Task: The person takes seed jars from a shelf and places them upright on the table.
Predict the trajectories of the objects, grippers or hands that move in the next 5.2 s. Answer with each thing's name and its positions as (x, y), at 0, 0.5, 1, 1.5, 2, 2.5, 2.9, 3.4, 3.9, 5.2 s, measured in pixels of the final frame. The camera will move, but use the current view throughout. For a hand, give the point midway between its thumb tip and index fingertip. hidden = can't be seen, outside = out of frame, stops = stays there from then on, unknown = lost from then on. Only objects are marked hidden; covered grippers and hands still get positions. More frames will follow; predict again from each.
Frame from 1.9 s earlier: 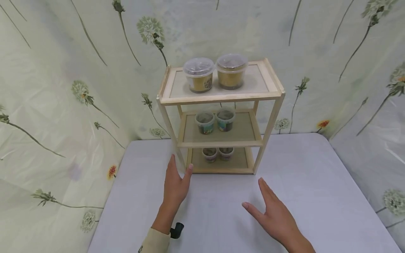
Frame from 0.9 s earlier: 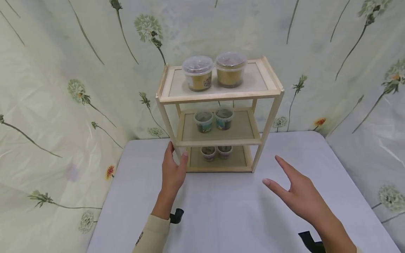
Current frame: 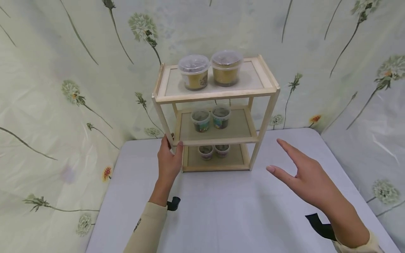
clear lidded seed jar with yellow label: (226, 68) (226, 68) (226, 68) (226, 68) (226, 68) (226, 68) (226, 68) (227, 68) (226, 67) (231, 62)
right hand: (279, 152) (279, 137) (282, 118) (280, 88) (258, 77) (248, 72) (239, 68) (232, 72) (232, 68) (237, 61)

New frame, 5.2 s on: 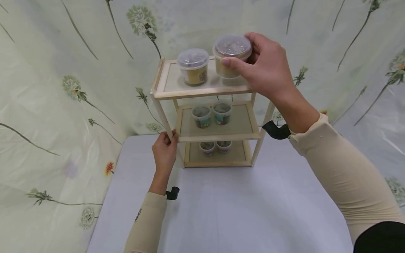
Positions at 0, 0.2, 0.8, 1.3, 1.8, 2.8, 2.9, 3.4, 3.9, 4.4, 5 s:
clear lidded seed jar with yellow label: (232, 56) (232, 57) (233, 69) (234, 81) (240, 88) (252, 102) (253, 103) (257, 113) (260, 125) (262, 134) (261, 143)
right hand: (237, 55) (238, 56) (236, 72) (238, 83) (245, 91) (260, 104) (260, 106) (264, 115) (267, 125) (269, 133) (269, 141)

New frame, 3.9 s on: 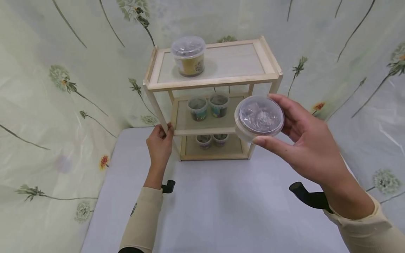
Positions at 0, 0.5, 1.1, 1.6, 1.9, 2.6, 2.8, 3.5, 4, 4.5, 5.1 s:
clear lidded seed jar with yellow label: (259, 119) (261, 128) (260, 138) (261, 144) (261, 146) (261, 153) (261, 155) (262, 161) (263, 165) (262, 171) (263, 175)
right hand: (266, 120) (267, 128) (267, 136) (268, 142) (268, 144) (268, 151) (267, 153) (268, 157) (269, 162) (269, 168) (269, 171)

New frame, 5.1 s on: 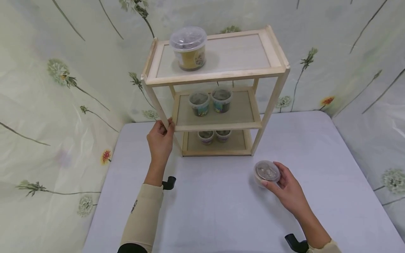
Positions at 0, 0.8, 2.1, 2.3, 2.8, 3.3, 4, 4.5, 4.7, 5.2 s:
right hand: (274, 170) (277, 173) (278, 176) (278, 176) (278, 176) (278, 177) (281, 170) (279, 165) (279, 161) (279, 150)

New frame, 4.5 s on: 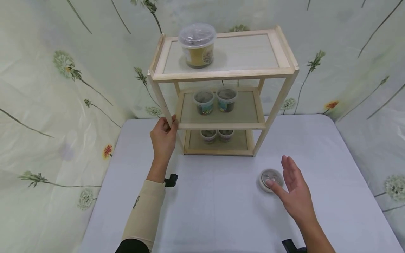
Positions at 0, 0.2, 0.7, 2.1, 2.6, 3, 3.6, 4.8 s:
right hand: (282, 167) (282, 163) (284, 152) (274, 94) (265, 75) (251, 59) (232, 44) (208, 42)

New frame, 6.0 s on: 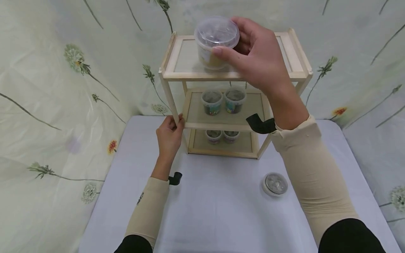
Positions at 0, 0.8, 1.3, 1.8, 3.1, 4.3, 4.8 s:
clear lidded seed jar with yellow label: (216, 43) (253, 96) (256, 142) (257, 151) (253, 177) (249, 188) (250, 187)
right hand: (225, 42) (262, 98) (267, 140) (267, 150) (261, 174) (257, 185) (259, 185)

